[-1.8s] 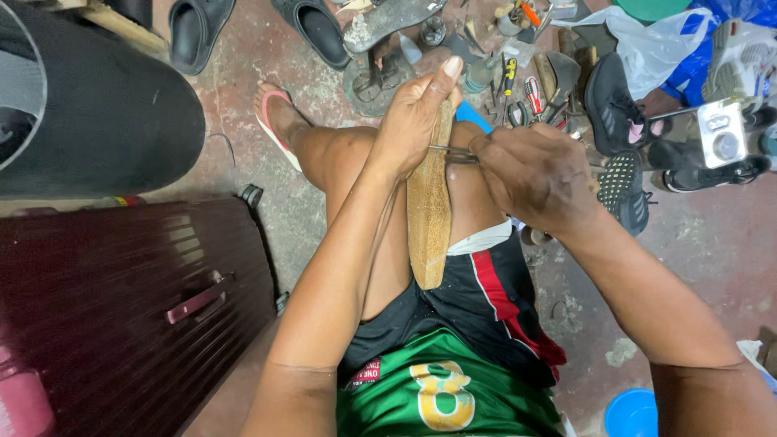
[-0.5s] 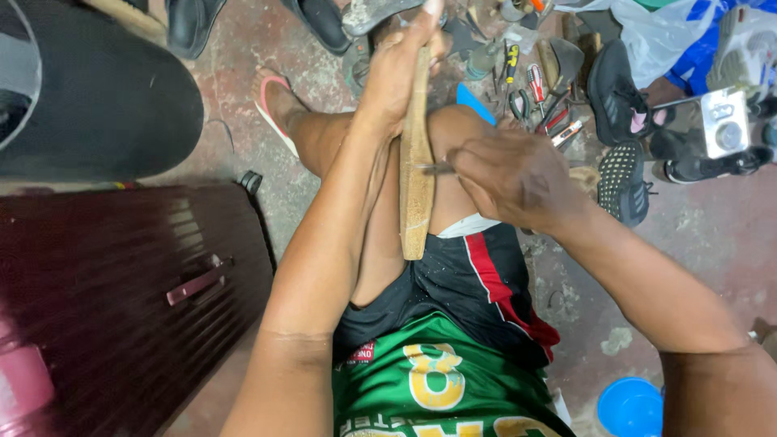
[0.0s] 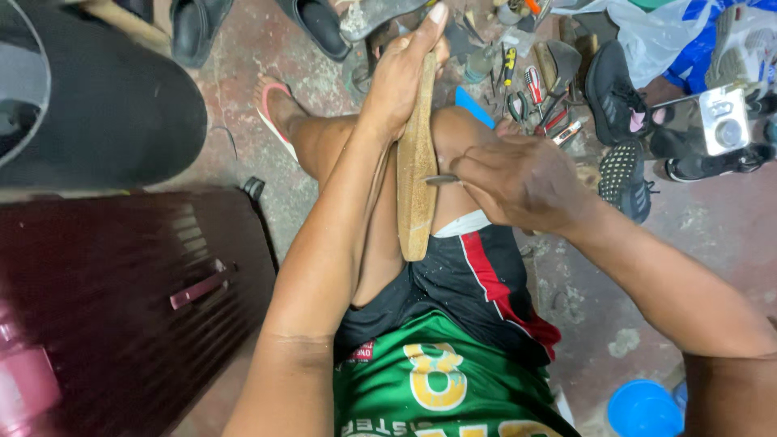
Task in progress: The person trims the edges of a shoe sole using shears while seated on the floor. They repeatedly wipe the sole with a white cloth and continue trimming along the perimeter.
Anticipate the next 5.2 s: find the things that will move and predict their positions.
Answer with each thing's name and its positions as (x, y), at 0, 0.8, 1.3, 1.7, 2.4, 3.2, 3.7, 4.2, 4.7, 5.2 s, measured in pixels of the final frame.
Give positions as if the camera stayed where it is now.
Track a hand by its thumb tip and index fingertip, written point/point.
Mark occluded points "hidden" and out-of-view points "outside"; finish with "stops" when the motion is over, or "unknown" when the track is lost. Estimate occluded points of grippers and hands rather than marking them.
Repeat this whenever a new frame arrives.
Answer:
metal shears: (447, 178) (447, 184) (454, 173) (439, 201) (439, 197) (436, 212) (437, 199) (447, 188) (449, 213) (441, 212)
left hand: (433, 16)/(431, 70) (423, 20)/(426, 67) (423, 22)/(433, 65) (421, 19)/(421, 64) (420, 20)/(427, 68) (421, 24)/(434, 58) (423, 24)/(429, 63) (419, 24)/(423, 65) (424, 20)/(425, 69) (430, 24)/(430, 72)
right hand: (467, 181)/(466, 172) (464, 183)/(460, 175) (467, 185)/(464, 172) (458, 208)/(457, 197) (459, 213)/(461, 204) (458, 209)/(469, 207) (455, 212)/(455, 201) (465, 193)/(471, 191) (468, 220)/(469, 212) (462, 218)/(461, 207)

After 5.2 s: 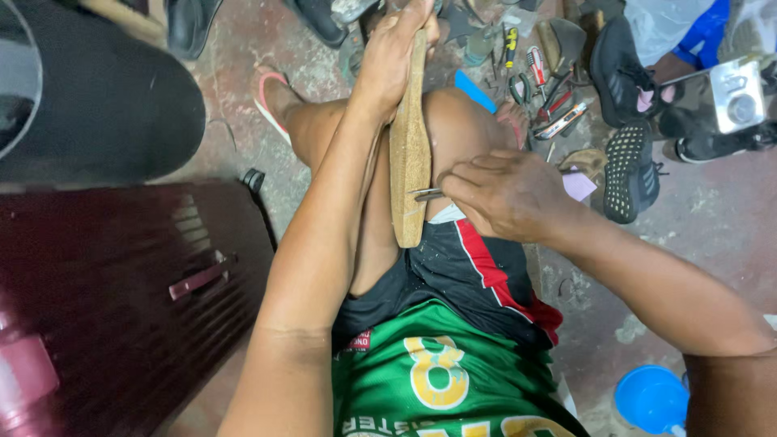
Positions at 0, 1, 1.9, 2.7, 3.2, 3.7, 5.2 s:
tan cork shoe sole: (409, 146) (411, 146) (407, 143) (381, 178) (358, 171) (397, 135) (430, 124)
metal shears: (432, 193) (445, 145) (482, 164) (598, 167) (600, 225) hidden (581, 105)
left hand: outside/(420, 49) (423, 17)/(422, 45) (397, 1)/(407, 44) (341, 5)/(366, 70) (268, 24)/(314, 71) (356, 29)/(344, 77) (432, 85)/(417, 101)
right hand: (454, 198)/(452, 187) (463, 159)/(462, 148) (473, 179)/(493, 175) (584, 173)/(577, 152) (598, 184)/(602, 191) (606, 182)/(608, 197) (580, 82)/(592, 80)

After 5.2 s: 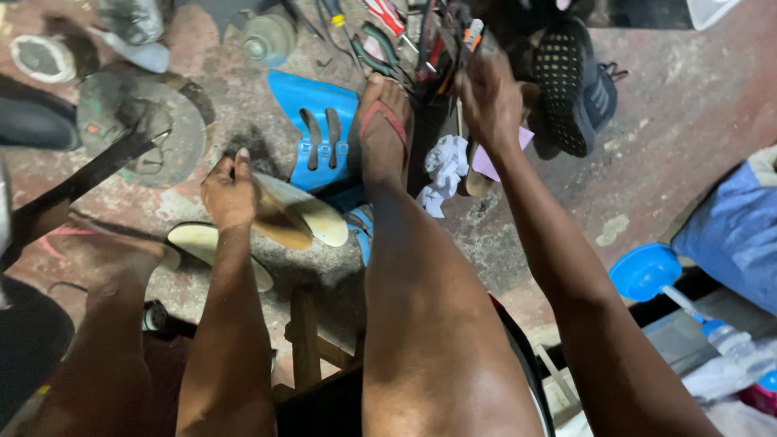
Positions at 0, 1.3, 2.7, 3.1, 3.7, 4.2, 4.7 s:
tan cork shoe sole: (274, 216) (159, 207) stops
metal shears: (467, 67) (434, 23) stops
white cloth: (443, 170) (403, 137) (404, 152) (389, 149) (404, 142) (379, 85) (338, 82)
small clear glass bottle: (268, 39) (268, 39) (268, 39) (268, 39) (268, 39) (299, 64) (313, 124)
left hand: (244, 145)/(241, 173) (376, 138)/(363, 107) (364, 142)/(367, 132) (362, 139)/(354, 127) (285, 87)/(218, 46) (308, 87)/(265, 33) (314, 160)/(285, 120)
right hand: (447, 62)/(464, 45) (386, 122)/(380, 117) (374, 149)/(376, 143) (359, 128)/(358, 129) (383, 125)/(381, 124) (353, 71)/(354, 62) (320, 88)/(311, 75)

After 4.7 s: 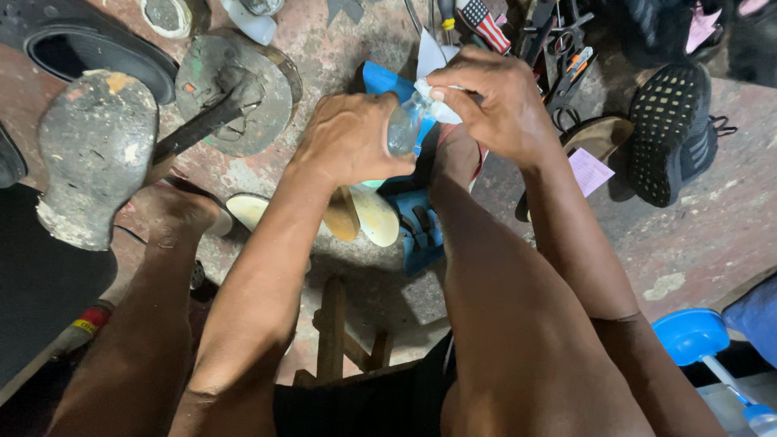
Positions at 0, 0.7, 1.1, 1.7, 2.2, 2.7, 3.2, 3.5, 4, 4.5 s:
tan cork shoe sole: (341, 212) (341, 212) (341, 212) (321, 199) outside hidden hidden hidden hidden hidden
white cloth: (435, 85) (434, 83) (491, 93) (580, 368) hidden outside outside outside outside outside
small clear glass bottle: (406, 124) (398, 88) (385, 27) stops
left hand: (408, 162)/(386, 116) (410, 113)/(385, 48) (407, 42)/outside (355, 198)/(290, 181) (347, 255)/(303, 206) outside/(239, 408) outside outside outside outside
right hand: (440, 92)/(434, 78) (440, 71)/(438, 62) (552, 94)/(551, 89) (562, 191)/(561, 182) (682, 279)/(681, 263) unknown

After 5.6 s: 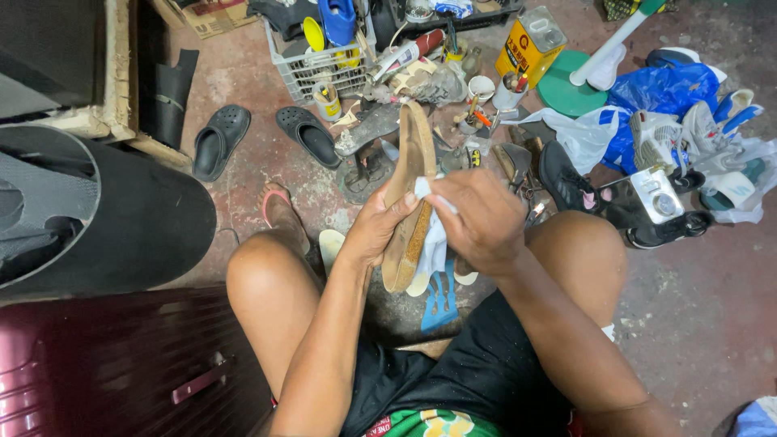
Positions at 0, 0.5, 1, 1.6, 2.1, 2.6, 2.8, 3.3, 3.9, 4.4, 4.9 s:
tan cork shoe sole: (412, 192) (390, 186) (376, 187) (443, 211) (452, 178) (456, 164) (438, 194) (468, 199) (475, 210) (465, 225) (436, 219)
metal shears: (518, 207) (518, 207) (518, 207) (518, 207) (518, 207) (518, 207) (526, 207) (600, 207) (614, 233) (577, 250) (521, 234)
white cloth: (431, 231) (395, 240) (483, 205) (625, 239) (649, 149) hidden hidden hidden hidden hidden hidden
left hand: (414, 196)/(423, 173) (390, 177)/(404, 161) (366, 174)/(396, 163) (516, 284)/(554, 303) (530, 172)/(583, 172) (454, 154)/(480, 143) (445, 178)/(452, 173) (471, 174)/(467, 156) (452, 194)/(450, 154) (464, 167)/(473, 172) (435, 158)/(444, 164)
right hand: (427, 199)/(432, 186) (404, 236)/(397, 224) (542, 173)/(551, 164) (533, 307)/(534, 306) (522, 268)/(532, 256) (529, 204)/(541, 196) (527, 203)/(539, 198) (604, 199)/(596, 204) (608, 234)/(612, 231) (576, 257)/(572, 248) (523, 239)/(518, 227)

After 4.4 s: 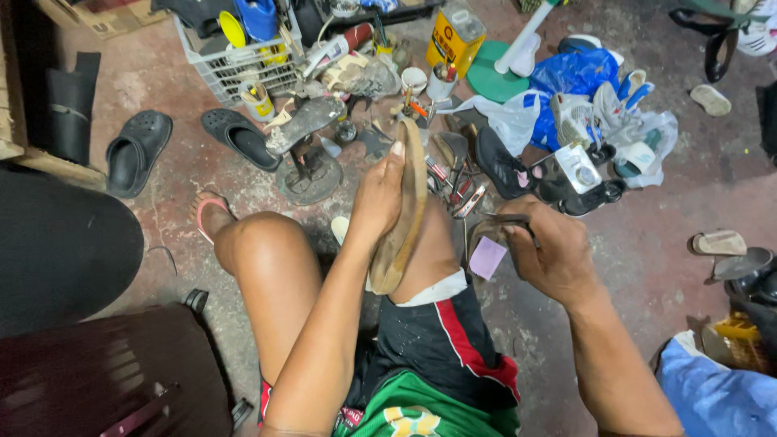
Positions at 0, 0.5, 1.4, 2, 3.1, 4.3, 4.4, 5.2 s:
tan cork shoe sole: (407, 209) (377, 206) (376, 202) (377, 199) (376, 200) (371, 193) (372, 196) (363, 196)
metal shears: (512, 221) (457, 207) (410, 185) (397, 192) (380, 209) (375, 205) (378, 187) (362, 232)
left hand: (398, 150)/(409, 155) (369, 144)/(380, 151) (377, 144)/(375, 119) (376, 144)/(371, 117) (372, 144)/(365, 121) (361, 134)/(361, 123) (361, 130)/(360, 119) (353, 134)/(352, 122)
right hand: (508, 223)/(505, 215) (460, 213)/(454, 202) (417, 194)/(414, 179) (406, 207)/(409, 206) (396, 216)/(401, 217) (390, 213)/(387, 202) (388, 225)/(393, 206) (381, 230)/(378, 224)

